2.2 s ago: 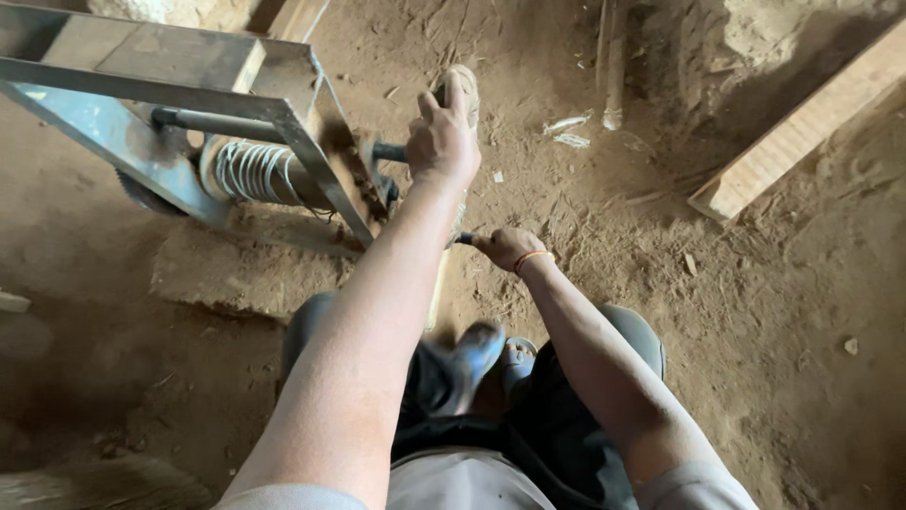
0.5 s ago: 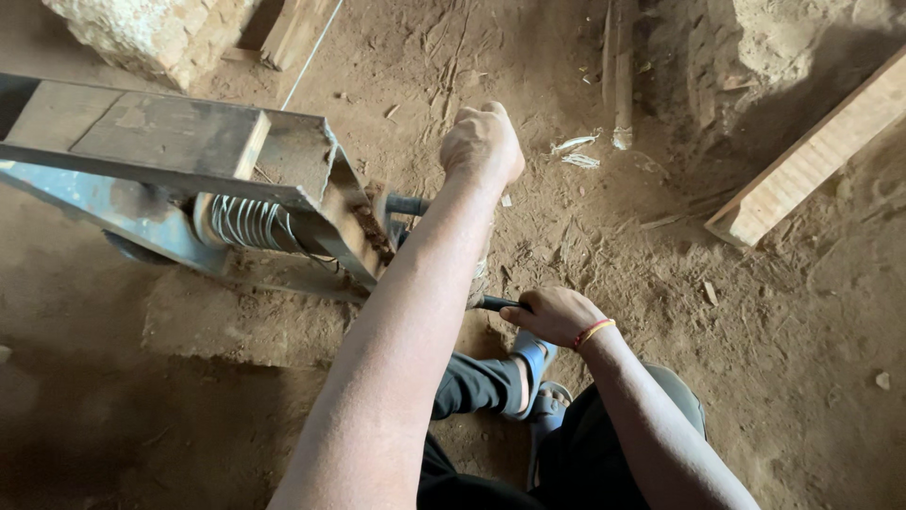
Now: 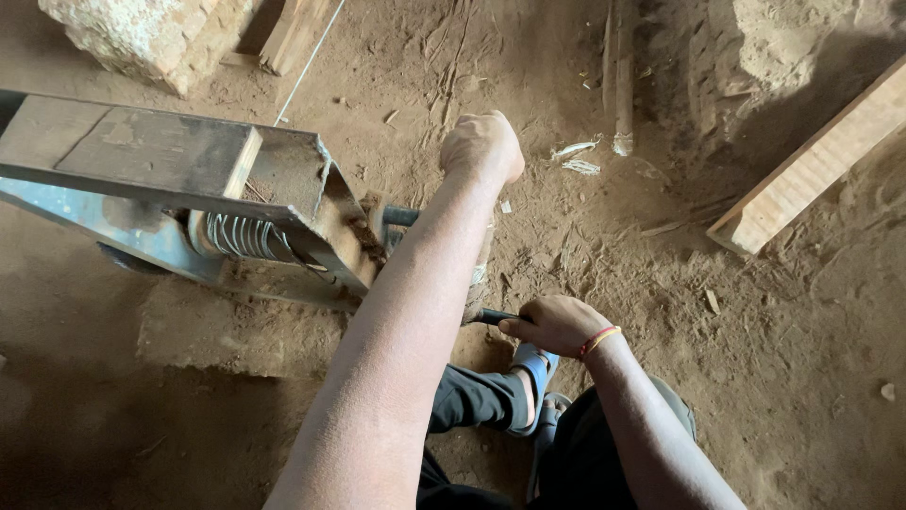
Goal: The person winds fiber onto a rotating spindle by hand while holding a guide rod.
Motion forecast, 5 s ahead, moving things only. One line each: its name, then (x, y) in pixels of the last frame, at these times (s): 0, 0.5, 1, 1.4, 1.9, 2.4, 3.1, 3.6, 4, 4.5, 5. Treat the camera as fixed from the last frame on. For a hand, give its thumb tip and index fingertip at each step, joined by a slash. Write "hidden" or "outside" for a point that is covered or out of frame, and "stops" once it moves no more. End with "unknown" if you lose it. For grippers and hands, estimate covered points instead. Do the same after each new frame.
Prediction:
cloth-wrapped crank wheel with metal handle: (476, 232) (471, 226) (482, 226) (480, 225) (482, 227) (491, 216) (497, 213) (470, 210) (474, 226) (477, 226) (483, 222)
left hand: (493, 160)/(475, 132) (494, 155)/(484, 146) (500, 154)/(491, 148) (501, 150)/(490, 143) (502, 156)/(495, 143) (499, 147)/(498, 154) (504, 148)/(502, 153) (498, 126)/(477, 119) (482, 193)/(475, 123) (490, 174)/(477, 115) (497, 164)/(482, 131)
right hand: (502, 326)/(532, 333) (512, 325)/(518, 318) (536, 304)/(528, 305) (475, 344)/(488, 273) (463, 325)/(462, 280) (464, 312)/(470, 281) (479, 326)/(464, 295) (443, 314)/(461, 314) (447, 303)/(444, 289) (458, 277)/(446, 285) (468, 262)/(449, 287)

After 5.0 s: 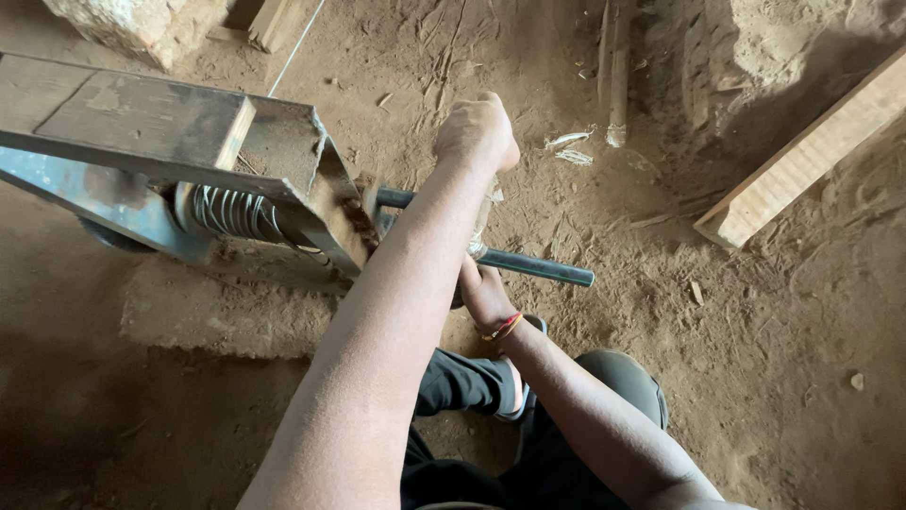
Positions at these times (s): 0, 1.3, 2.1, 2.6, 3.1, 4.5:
left hand: (491, 150)/(476, 116) (498, 144)/(493, 136) (495, 140)/(488, 140) (494, 139)/(490, 136) (502, 144)/(493, 139) (516, 67)/(513, 49)
right hand: (460, 249)/(440, 274) (453, 280)/(445, 270) (452, 296)/(470, 243) (454, 320)/(453, 254) (451, 302)/(451, 255) (449, 305)/(434, 264)

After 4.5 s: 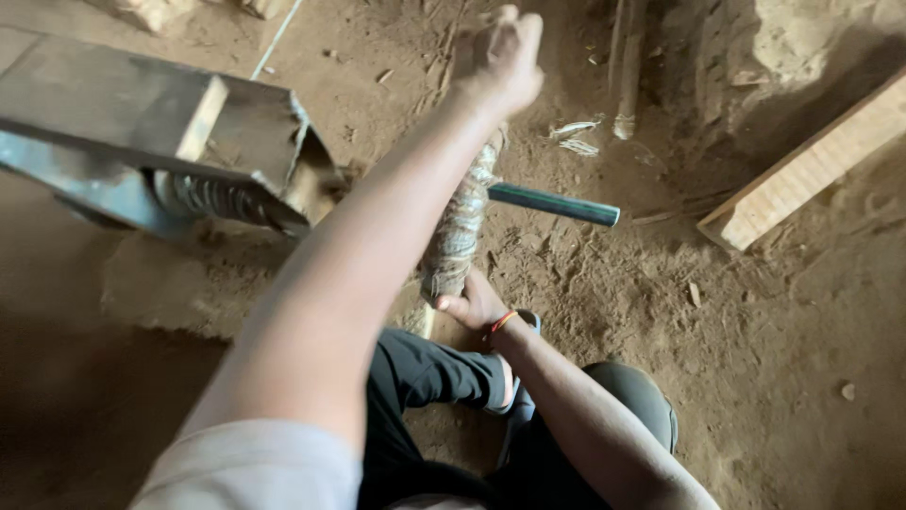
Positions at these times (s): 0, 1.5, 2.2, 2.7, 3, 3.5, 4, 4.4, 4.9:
left hand: (524, 55)/(521, 35) (506, 156)/(507, 147) (506, 155)/(504, 149) (503, 138)/(512, 141) (517, 136)/(508, 125) (506, 134)/(496, 104) (557, 139)/(546, 139) (549, 120)/(542, 129) (545, 116)/(539, 125)
right hand: (443, 304)/(430, 260) (445, 259)/(433, 247) (434, 298)/(436, 256) (433, 291)/(437, 259) (436, 286)/(434, 270) (438, 294)/(433, 269) (424, 304)/(423, 266) stops

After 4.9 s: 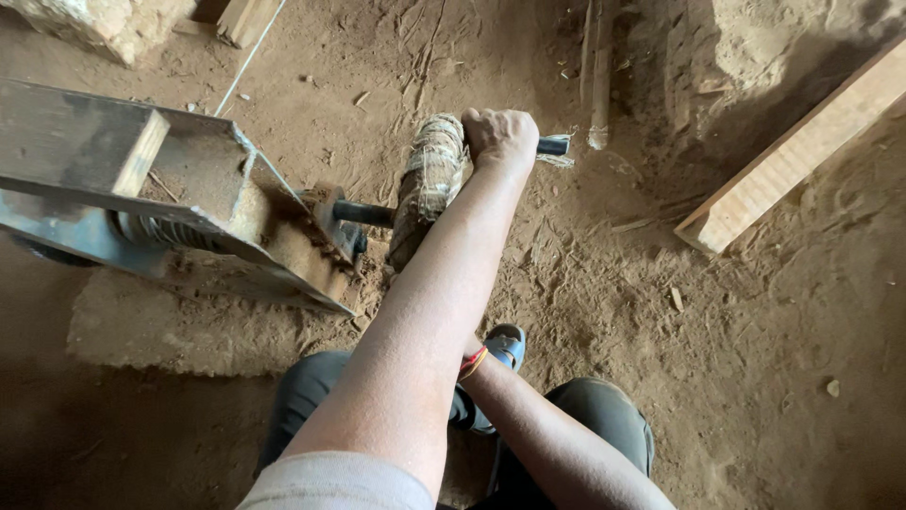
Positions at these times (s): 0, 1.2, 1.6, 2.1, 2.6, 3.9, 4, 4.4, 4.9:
left hand: (512, 129)/(507, 138) (509, 131)/(506, 141) (507, 133)/(505, 141) (504, 131)/(503, 138) (528, 179)/(506, 135) (516, 224)/(510, 155) (514, 224)/(510, 155) (515, 225)/(509, 155) (500, 237)/(502, 177)
right hand: (390, 325)/(389, 288) (394, 345)/(394, 310) (393, 343)/(392, 311) (414, 342)/(408, 310) (386, 336)/(384, 306) (409, 339)/(406, 314) (409, 342)/(404, 317) (397, 333)/(393, 312) (389, 343)/(385, 324)

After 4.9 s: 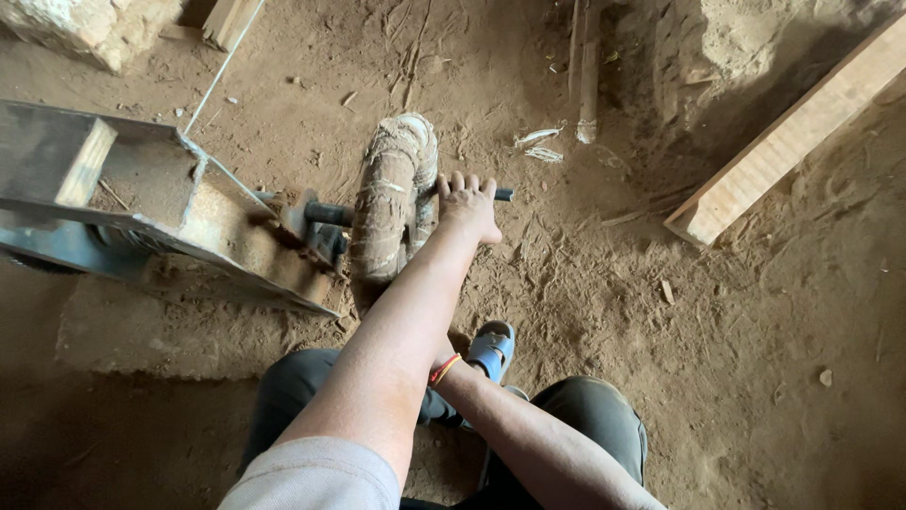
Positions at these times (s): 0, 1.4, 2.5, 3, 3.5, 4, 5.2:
cloth-wrapped crank wheel with metal handle: (392, 213) (394, 218) (396, 213) (396, 222) (412, 222) stops
left hand: (484, 236)/(486, 176) (488, 223)/(484, 182) (487, 248)/(482, 218) (383, 213)/(394, 133) (424, 182)/(402, 110) (427, 172)/(405, 111) (433, 151)/(414, 118)
right hand: (371, 342)/(368, 324) (499, 235)/(515, 200) (480, 233)/(485, 209) (498, 236)/(494, 213) (495, 237)/(498, 228) (467, 247)/(478, 216) (464, 258)/(478, 251)

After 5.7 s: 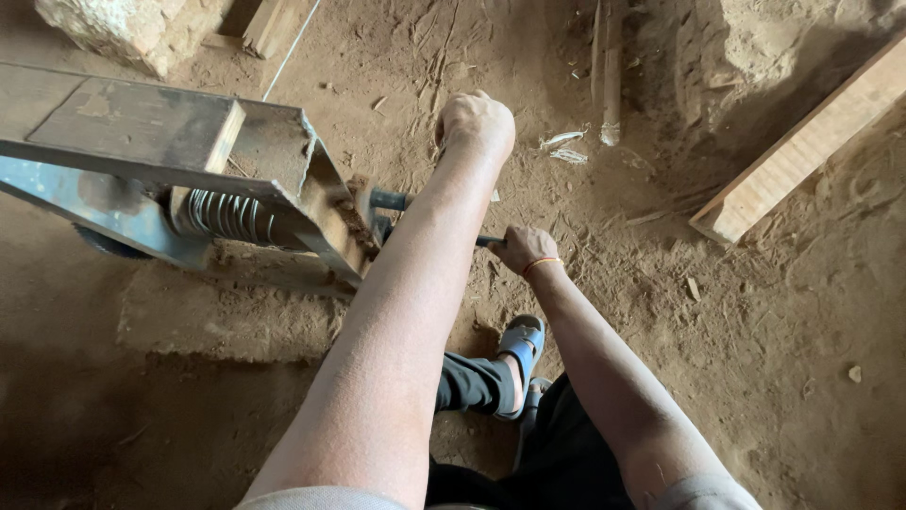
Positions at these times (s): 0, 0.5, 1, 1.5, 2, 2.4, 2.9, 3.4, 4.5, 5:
left hand: (486, 138)/(472, 120) (484, 135)/(477, 125) (487, 122)/(489, 97) (455, 178)/(460, 112) (471, 169)/(456, 110) (473, 155)/(458, 109) (475, 144)/(461, 112) (474, 144)/(464, 120) (472, 140)/(467, 134) (472, 139)/(464, 136)
right hand: (488, 248)/(511, 251) (476, 252)/(515, 258) (480, 244)/(504, 254) (476, 246)/(499, 249) (478, 256)/(497, 263) (474, 264)/(500, 275) (472, 271)/(498, 284) (472, 278)/(497, 284) (466, 288)/(501, 306) (467, 289)/(501, 303)

